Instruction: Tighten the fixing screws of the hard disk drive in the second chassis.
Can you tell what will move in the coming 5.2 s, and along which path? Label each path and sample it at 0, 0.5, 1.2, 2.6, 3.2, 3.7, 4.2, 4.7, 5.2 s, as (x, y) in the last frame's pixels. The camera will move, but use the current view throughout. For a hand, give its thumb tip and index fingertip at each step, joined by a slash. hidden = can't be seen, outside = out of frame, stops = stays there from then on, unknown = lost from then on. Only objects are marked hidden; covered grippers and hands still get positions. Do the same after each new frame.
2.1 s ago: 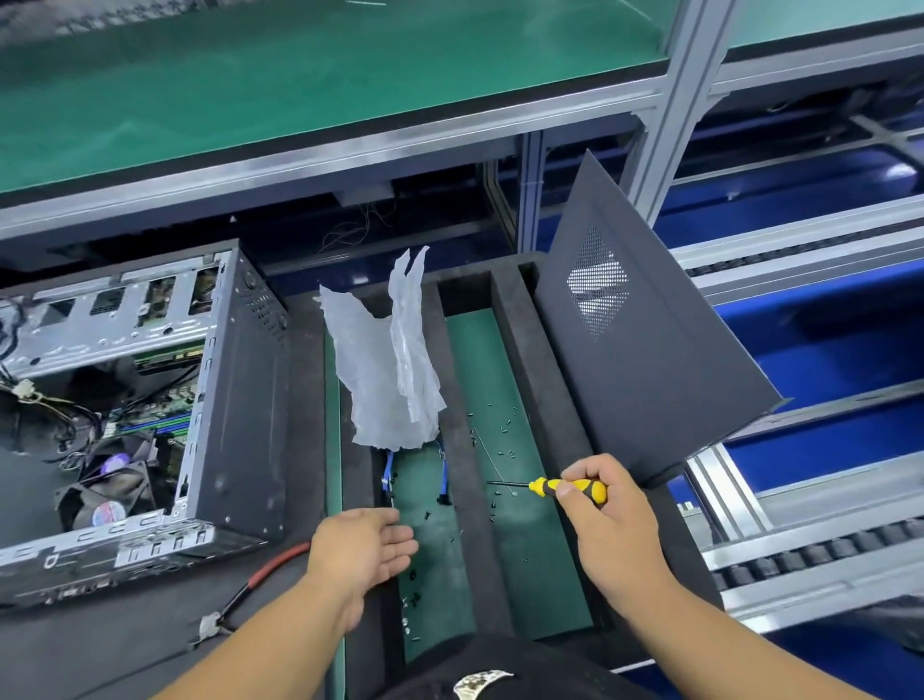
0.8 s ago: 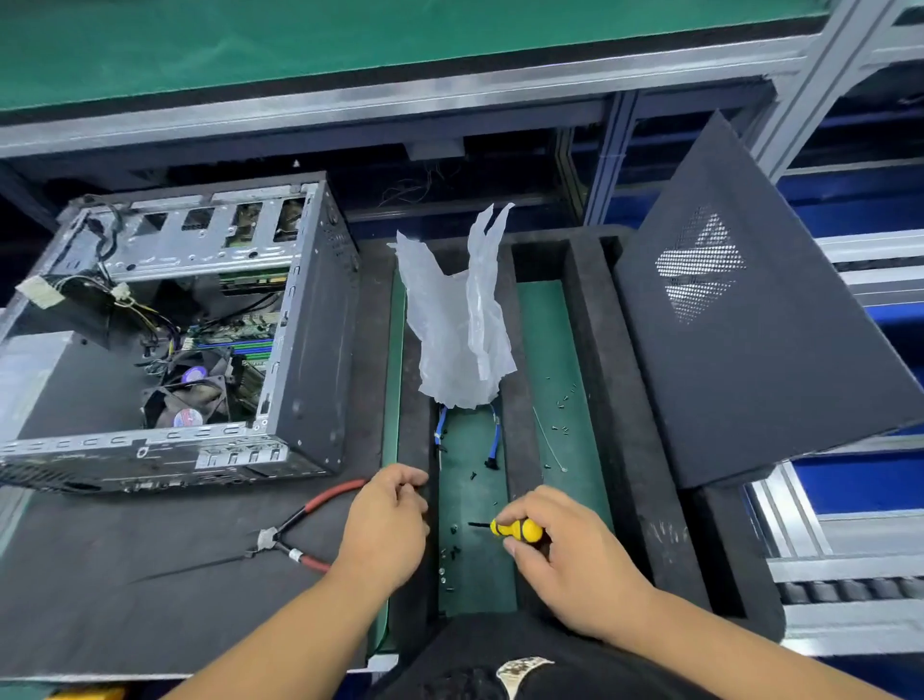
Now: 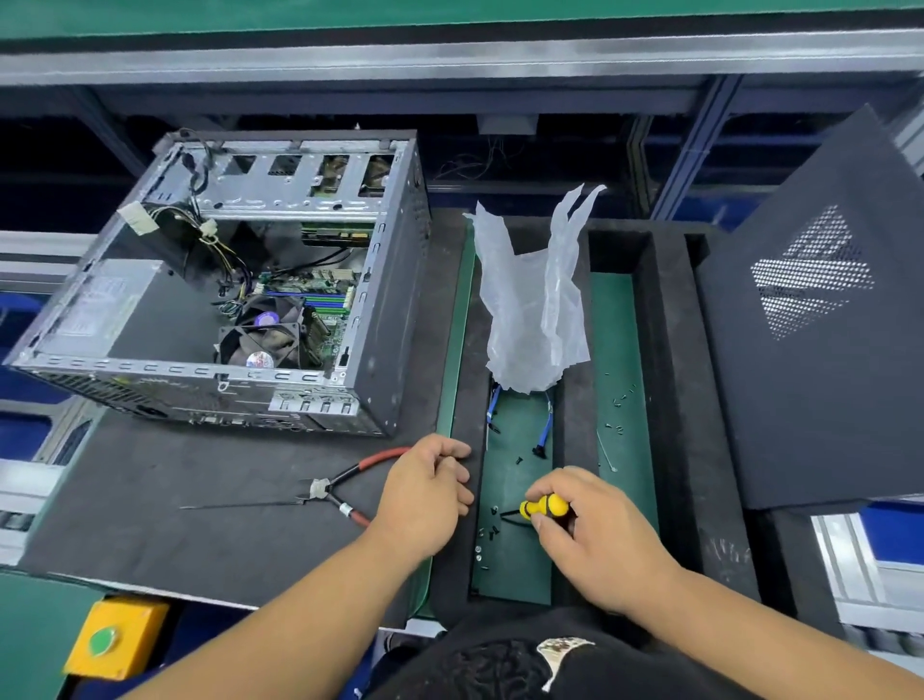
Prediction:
yellow and black screwdriver: (534, 508) (528, 509) (531, 529) (566, 453) (520, 533) (537, 512) (594, 454) (613, 427) (625, 403)
left hand: (440, 461)/(464, 455) (441, 464)/(467, 458) (441, 468)/(468, 459) (484, 453)/(495, 471) (445, 485)/(466, 464) (446, 480)/(467, 471) (514, 493)/(524, 473) (503, 473)/(509, 482) (510, 451)/(500, 475)
right hand: (536, 519)/(529, 511) (530, 521)/(522, 508) (536, 539)/(528, 525) (588, 450)/(585, 442) (521, 540)/(512, 525) (543, 515)/(534, 507) (630, 439)/(613, 429) (654, 411)/(637, 409) (631, 352)/(632, 354)

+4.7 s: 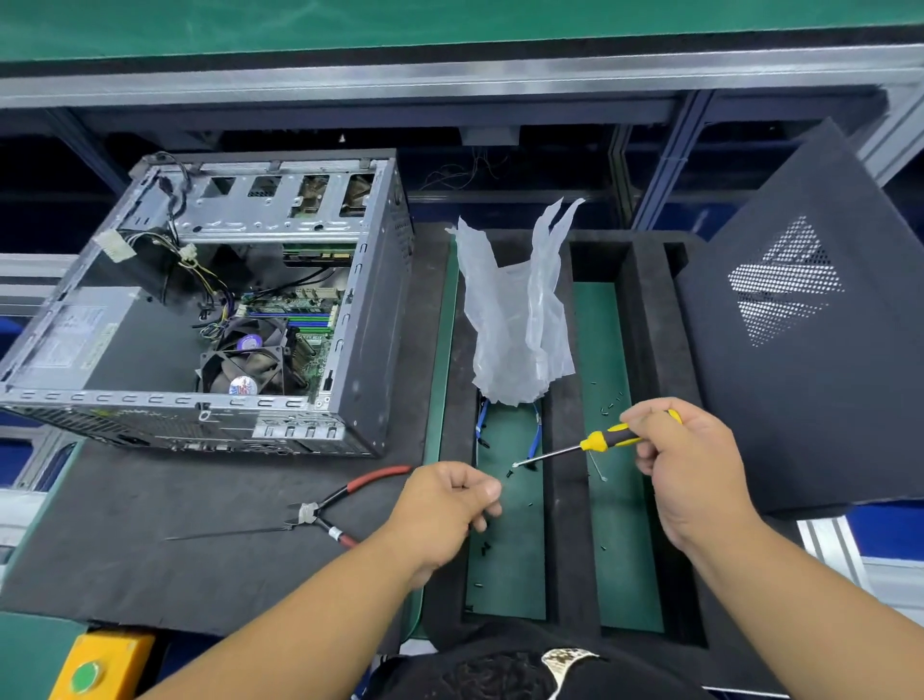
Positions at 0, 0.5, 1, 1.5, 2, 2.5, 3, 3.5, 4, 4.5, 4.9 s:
yellow and black screwdriver: (598, 440) (608, 416) (627, 348) (646, 279) (667, 407) (599, 266) (519, 371) (517, 381) (577, 369) (573, 323) (320, 235)
translucent white plastic bag: (517, 316) (517, 316) (510, 295) (623, 238) (626, 314) (624, 286) stops
small silver screws: hidden hidden hidden hidden hidden hidden hidden (432, 498) (474, 449) (434, 401) (295, 366)
left hand: (491, 488)/(497, 498) (497, 466)/(487, 491) (527, 497)/(498, 508) (484, 440)/(482, 469) (472, 425)/(466, 453) (455, 444)/(457, 459) (436, 457)/(439, 471) (436, 479)/(445, 476) (491, 413)/(507, 424) (459, 349)/(461, 368) (243, 286)/(267, 296)
right hand: (636, 424)/(621, 421) (612, 364)/(614, 366) (463, 380)/(505, 331) (625, 304)/(634, 296) (626, 374)/(639, 366) (581, 272)/(583, 261) (521, 357)/(524, 357) (525, 366)/(524, 365) (611, 320)/(606, 327) (635, 274)/(632, 281) (405, 149)/(359, 163)

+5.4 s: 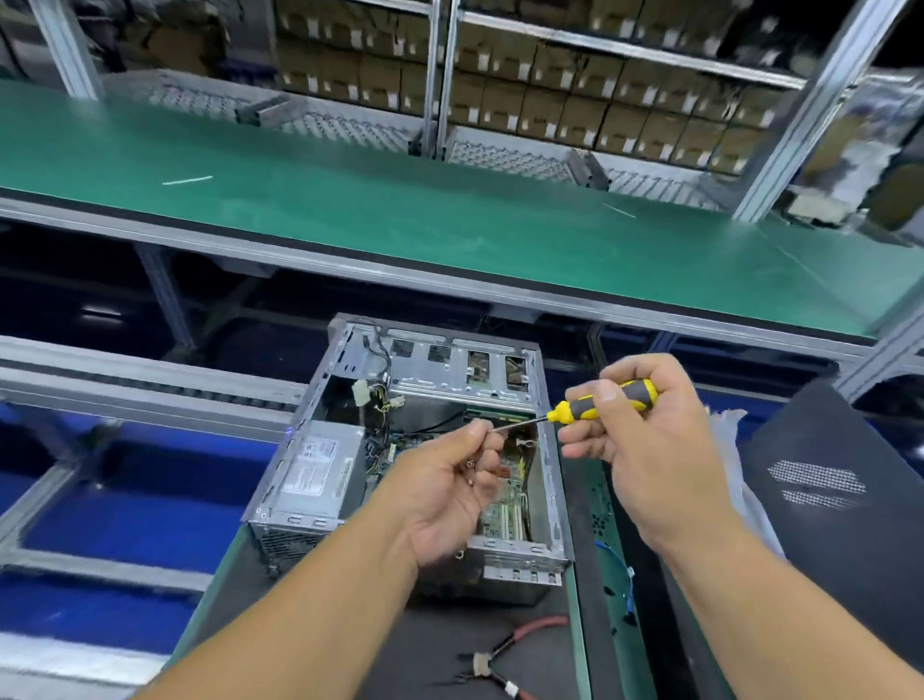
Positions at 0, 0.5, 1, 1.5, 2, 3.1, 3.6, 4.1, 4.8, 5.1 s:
yellow and black screwdriver: (569, 411) (509, 310) (488, 324) (474, 325) stops
left hand: (491, 434)/(501, 434) (445, 428)/(454, 421) (473, 428)/(461, 423) (470, 427)/(461, 420) (471, 426)/(459, 420) (456, 431)/(450, 418) (463, 429)/(459, 423) (463, 428)/(457, 422) (441, 437)/(462, 433) (468, 410)/(485, 414)
right hand: (605, 383)/(605, 380) (515, 291)/(519, 274) (490, 305)/(487, 288) (462, 311)/(468, 284) (470, 294)/(466, 297) (464, 294)/(482, 284) (473, 303)/(470, 295) (471, 297)/(482, 293) (467, 297)/(482, 294) (467, 299)/(474, 297)

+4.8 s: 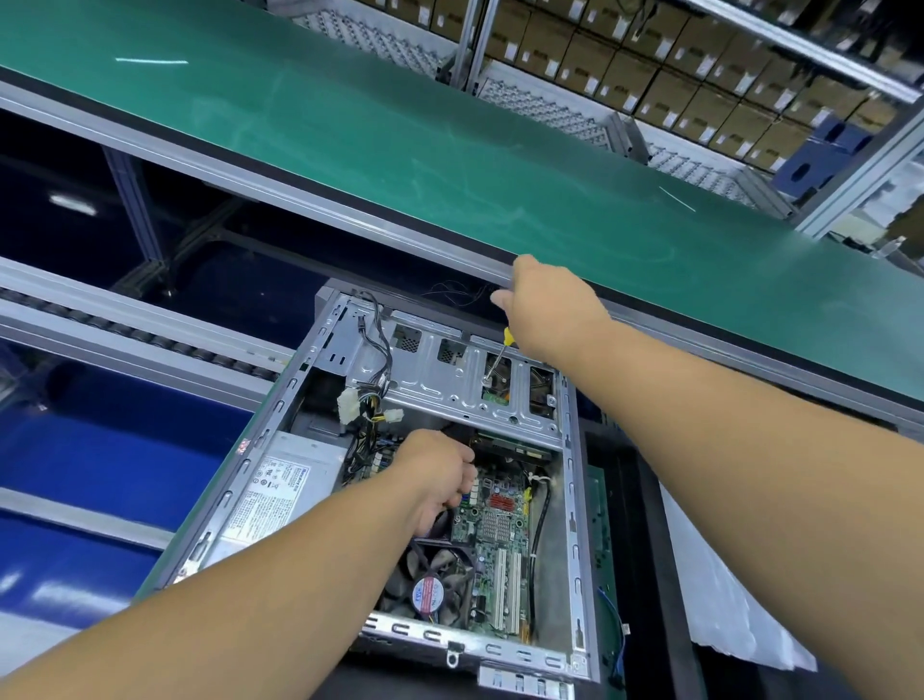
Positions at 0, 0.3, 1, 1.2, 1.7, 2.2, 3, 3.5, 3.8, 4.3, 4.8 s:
yellow and black screwdriver: (508, 338) (505, 335) (508, 336) (508, 344) (507, 338) (512, 333) (550, 373) (554, 378) (607, 352) (592, 361) (587, 357)
left hand: (442, 461)/(468, 461) (482, 438)/(503, 447) (509, 426)/(507, 425) (491, 400)/(498, 420) (480, 390)/(481, 414) (481, 393)/(485, 413) (478, 391)/(483, 414) (477, 387)/(489, 409) (476, 441)/(483, 475) (473, 445)/(465, 448) (473, 440)/(466, 452)
right hand: (504, 294)/(526, 293) (504, 296)/(514, 296) (519, 308)/(510, 299) (512, 295)/(532, 298) (509, 293)/(519, 265) (514, 297)/(527, 263) (576, 354)/(590, 322) (577, 359)/(592, 327) (621, 331)/(628, 300) (601, 341)/(605, 309) (589, 325)/(606, 286)

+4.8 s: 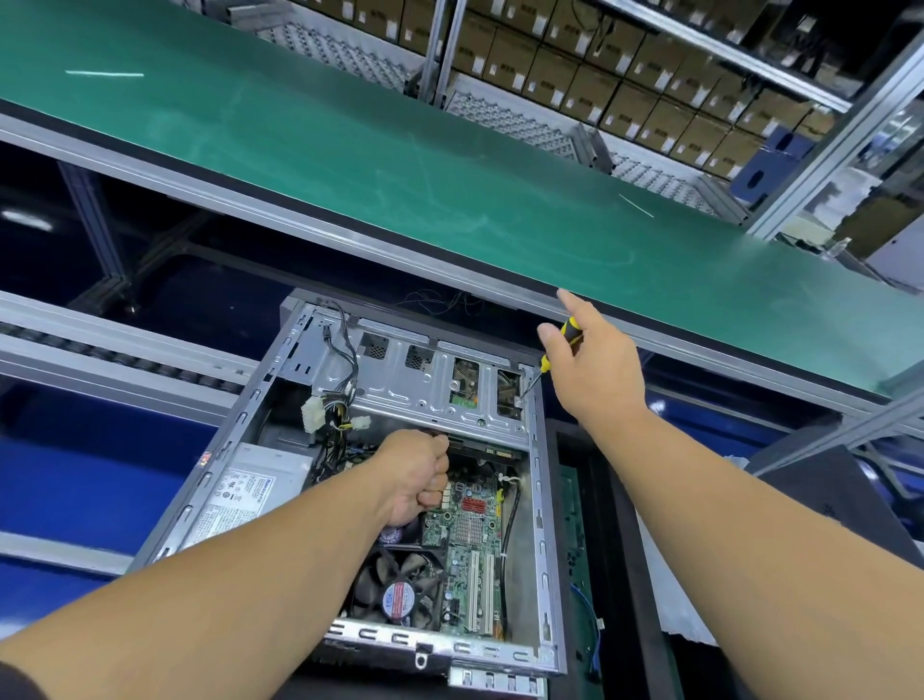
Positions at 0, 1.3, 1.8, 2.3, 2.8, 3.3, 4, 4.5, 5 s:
yellow and black screwdriver: (549, 358) (548, 359) (546, 354) (549, 359) (541, 353) (498, 444) (542, 410) (549, 410) (559, 397)
left hand: (442, 443)/(434, 456) (444, 446)/(436, 455) (445, 444)/(433, 454) (446, 445)/(435, 453) (434, 465)/(440, 464) (450, 464)/(481, 461) (476, 444)/(485, 446) (474, 428)/(472, 441) (487, 443)/(493, 464)
right hand: (549, 327)/(564, 289) (541, 324)/(559, 299) (551, 325)/(566, 277) (544, 323)/(559, 297) (542, 330)/(539, 296) (507, 419)/(497, 380) (565, 386)/(565, 352) (579, 393)/(584, 361) (582, 381)/(583, 352)

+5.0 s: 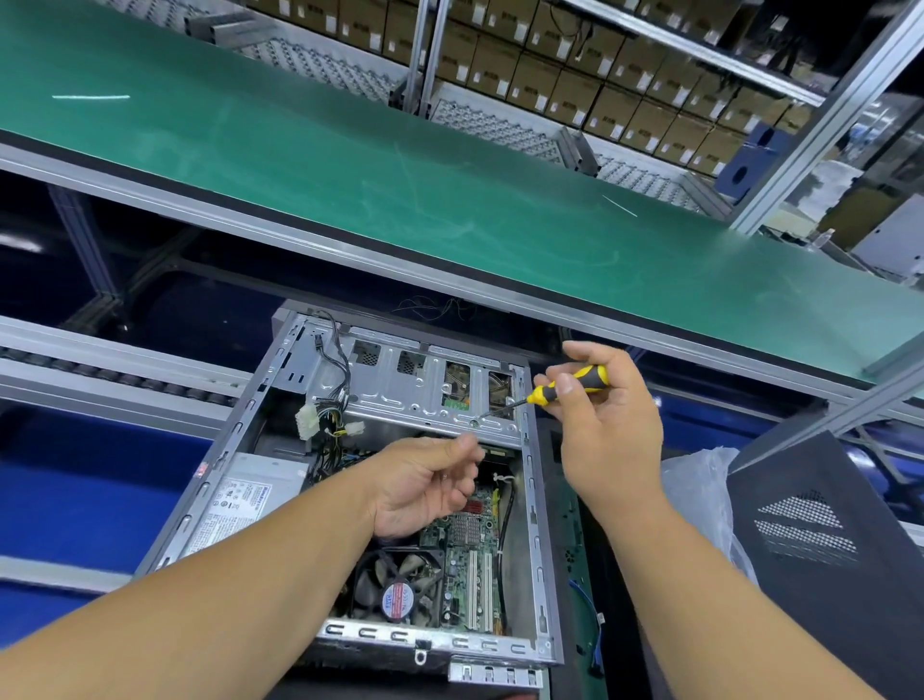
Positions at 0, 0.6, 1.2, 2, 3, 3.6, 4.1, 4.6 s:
left hand: (478, 443)/(485, 463) (424, 472)/(455, 466) (415, 480)/(444, 477) (455, 485)/(475, 504) (493, 497)/(495, 513) (486, 504)/(487, 495) (491, 491)/(490, 498) (462, 434)/(471, 445)
right hand: (567, 378)/(566, 350) (542, 365)/(538, 337) (529, 346)/(545, 312) (537, 343)/(551, 303) (542, 346)/(566, 312) (542, 363)/(551, 315) (549, 358)/(566, 328) (543, 367)/(558, 334)

